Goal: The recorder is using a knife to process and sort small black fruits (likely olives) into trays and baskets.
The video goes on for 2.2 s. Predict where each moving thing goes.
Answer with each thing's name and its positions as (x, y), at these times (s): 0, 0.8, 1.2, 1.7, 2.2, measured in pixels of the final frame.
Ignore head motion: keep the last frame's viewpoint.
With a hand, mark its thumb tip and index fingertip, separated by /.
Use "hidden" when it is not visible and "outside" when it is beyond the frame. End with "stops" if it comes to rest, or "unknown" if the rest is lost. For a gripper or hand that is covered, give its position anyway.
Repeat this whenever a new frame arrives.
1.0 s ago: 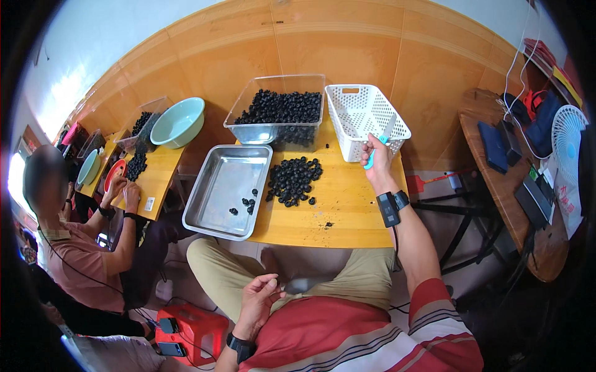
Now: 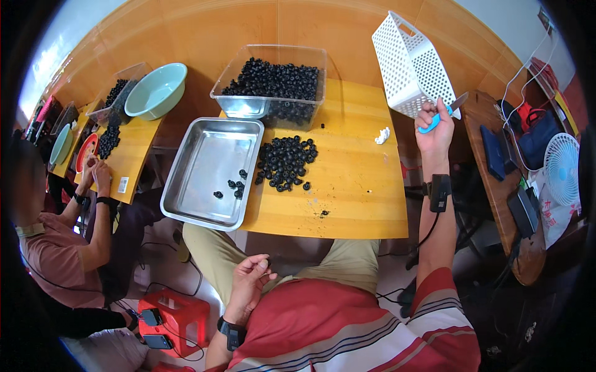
white perforated plastic basket: (412, 67) (379, 85) (367, 100) (358, 95) (360, 95)
knife with turquoise handle: (445, 113) (384, 131) (382, 136) (362, 118) (365, 123)
right hand: (439, 100)/(433, 105) (375, 123)/(372, 124) (372, 128)/(369, 130) (351, 111)/(348, 118) (354, 112)/(351, 117)

